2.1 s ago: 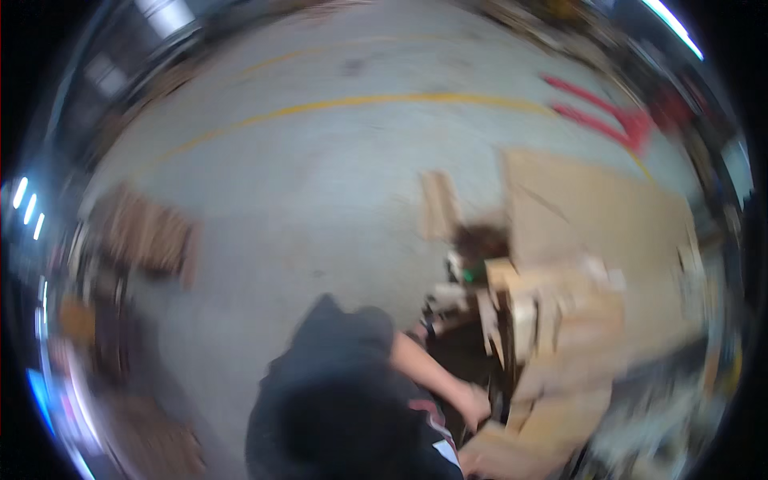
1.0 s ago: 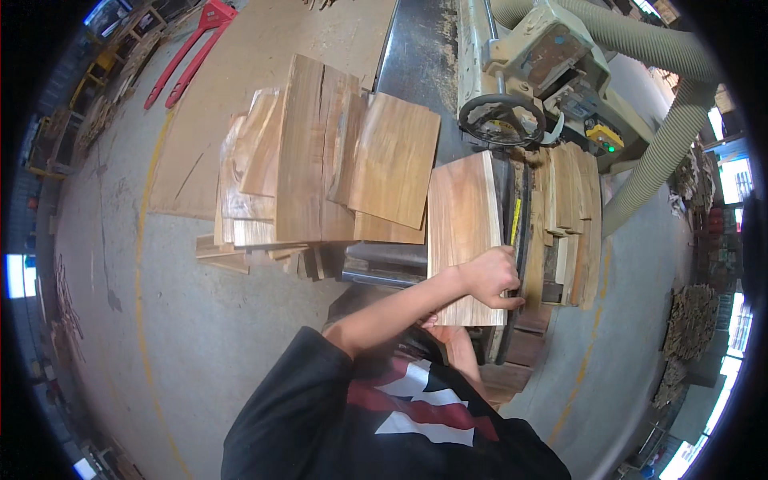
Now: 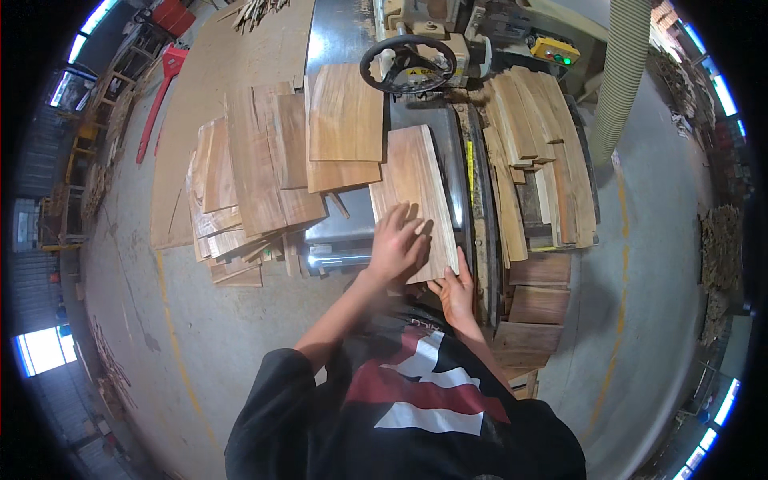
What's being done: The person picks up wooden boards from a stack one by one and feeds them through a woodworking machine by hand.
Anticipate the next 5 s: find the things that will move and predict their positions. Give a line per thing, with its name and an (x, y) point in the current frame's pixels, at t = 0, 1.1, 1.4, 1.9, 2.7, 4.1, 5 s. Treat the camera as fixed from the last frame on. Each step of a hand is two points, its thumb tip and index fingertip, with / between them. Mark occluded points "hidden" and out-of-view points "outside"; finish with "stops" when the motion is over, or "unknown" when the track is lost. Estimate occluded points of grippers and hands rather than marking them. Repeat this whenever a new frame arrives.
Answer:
wide wooden board with a pale edge: (412, 202) (386, 197) (385, 183) (402, 187) (398, 196) (412, 135) (403, 100)
wide golden wooden board: (346, 114) (338, 124) (265, 144) (248, 150) (294, 140) stops
long reddish-tan wooden board: (343, 174) (377, 190) (308, 224) (303, 169) (252, 167) stops
narrow brown wooden board: (292, 140) (292, 140) (292, 140) (292, 140) (356, 116) (342, 128) (324, 124)
left hand: (423, 235)/(421, 215) (353, 153)/(354, 163) (263, 188)/(270, 197) (293, 178)/(263, 153) (376, 168)/(378, 150) (340, 195)/(352, 178) (324, 197)/(329, 175)
right hand: (447, 268)/(456, 248) (450, 257)/(463, 240) (451, 261)/(464, 244) (437, 252)/(452, 236) (438, 249)/(452, 231) (426, 201)/(441, 189) (420, 158)/(437, 150)

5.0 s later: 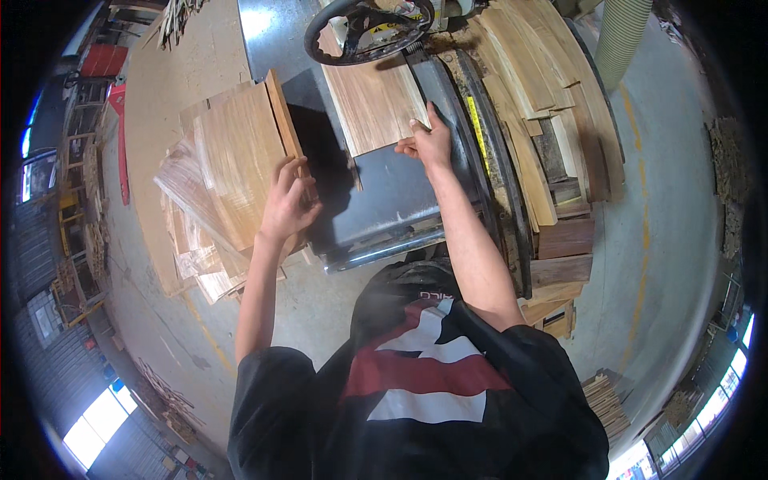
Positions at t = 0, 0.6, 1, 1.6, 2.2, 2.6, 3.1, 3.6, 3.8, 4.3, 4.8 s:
wide wooden board with a pale edge: (372, 90) (348, 57) (264, 77) (264, 77) hidden hidden hidden hidden hidden hidden hidden
narrow brown wooden board: (286, 126) (277, 132) (308, 213) (390, 162) (406, 143) (398, 132) (384, 112) (386, 101) (383, 94) (387, 76) hidden
thin wood sliver: (355, 170) (355, 170) (355, 170) (355, 170) (355, 170) (374, 194) hidden hidden hidden hidden hidden
left hand: (315, 203)/(313, 180) (304, 198)/(292, 184) (282, 213)/(262, 204) (407, 252)/(401, 232) (424, 212)/(410, 177) (379, 212)/(370, 200) (399, 201)/(386, 180) (391, 171)/(388, 156) (388, 159)/(384, 143) (371, 118)/(372, 103) (287, 162)/(259, 156)
right hand: (412, 123)/(429, 106) (388, 80)/(415, 64) (361, 167)/(367, 151) (403, 213)/(397, 222) (437, 206)/(450, 178) (431, 188)/(442, 164) (421, 156)/(429, 136) (421, 145)/(427, 127) (417, 134)/(425, 116) (404, 91)/(420, 77) (410, 93)/(408, 81)

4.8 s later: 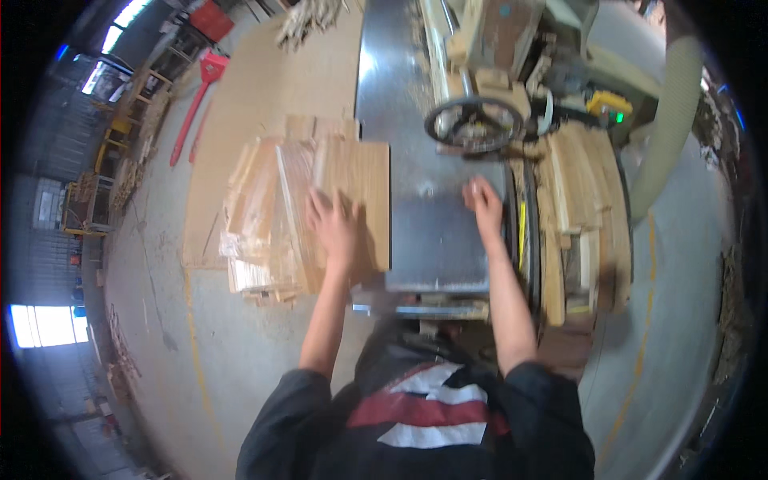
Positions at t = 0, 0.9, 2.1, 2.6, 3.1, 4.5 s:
left hand: (356, 205)/(335, 189) (384, 227)/(363, 215) stops
right hand: (472, 187)/(472, 176) (465, 245)/(466, 239) stops

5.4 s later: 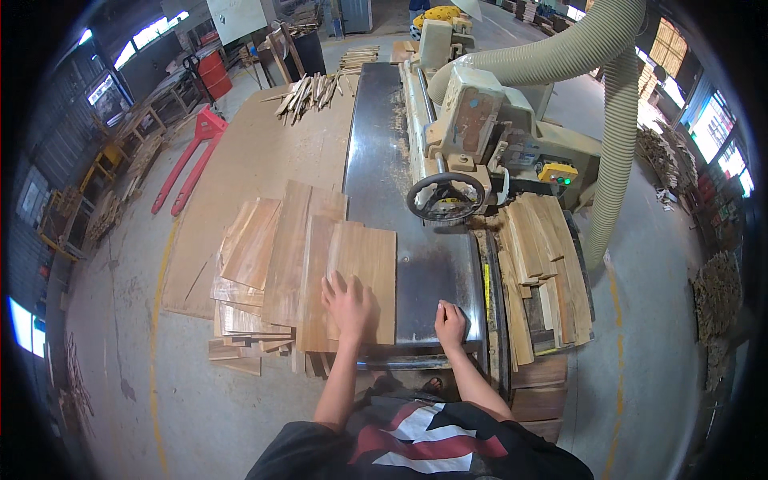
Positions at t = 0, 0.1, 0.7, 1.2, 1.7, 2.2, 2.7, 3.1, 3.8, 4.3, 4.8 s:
wide golden wooden board: (362, 283) (362, 283) (362, 283) (364, 283) (421, 299) stops
left hand: (367, 289)/(353, 277) (367, 289)/(353, 277) (368, 290)/(354, 278) (370, 292)/(356, 279) (412, 361)/(404, 324) (417, 358)/(410, 319) stops
right hand: (442, 305)/(442, 302) (442, 305)/(442, 302) (442, 306)/(442, 302) (439, 306)/(439, 302) (438, 335)/(440, 325) stops

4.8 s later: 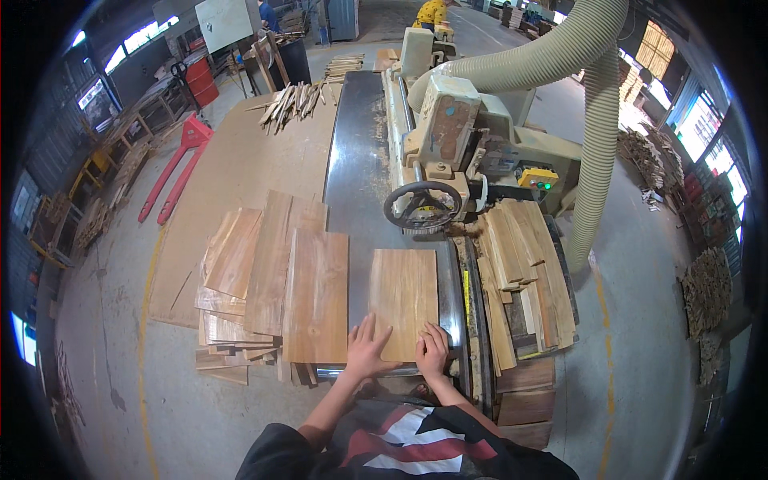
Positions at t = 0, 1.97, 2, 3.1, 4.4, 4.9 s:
right hand: (422, 338)/(422, 333) (414, 353)/(424, 320) (414, 353)/(424, 320) (415, 350)/(430, 314) (414, 352)/(429, 315) unknown

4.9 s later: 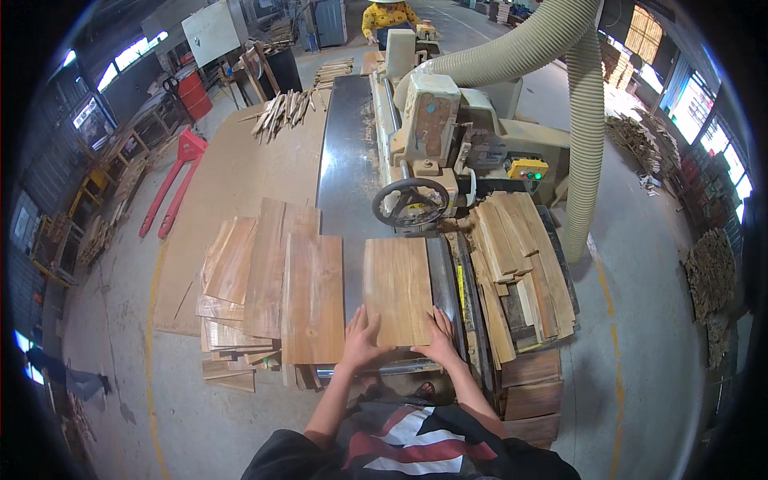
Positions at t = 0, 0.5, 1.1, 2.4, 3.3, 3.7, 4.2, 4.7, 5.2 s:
wide golden wooden board: hidden hidden (397, 289) (393, 241) (388, 207) (388, 207) (388, 207) (389, 207) (367, 181)
long reddish-tan wooden board: (313, 299) (313, 299) (313, 299) (313, 299) (311, 300) (338, 306) (343, 310) (345, 307) (339, 308)

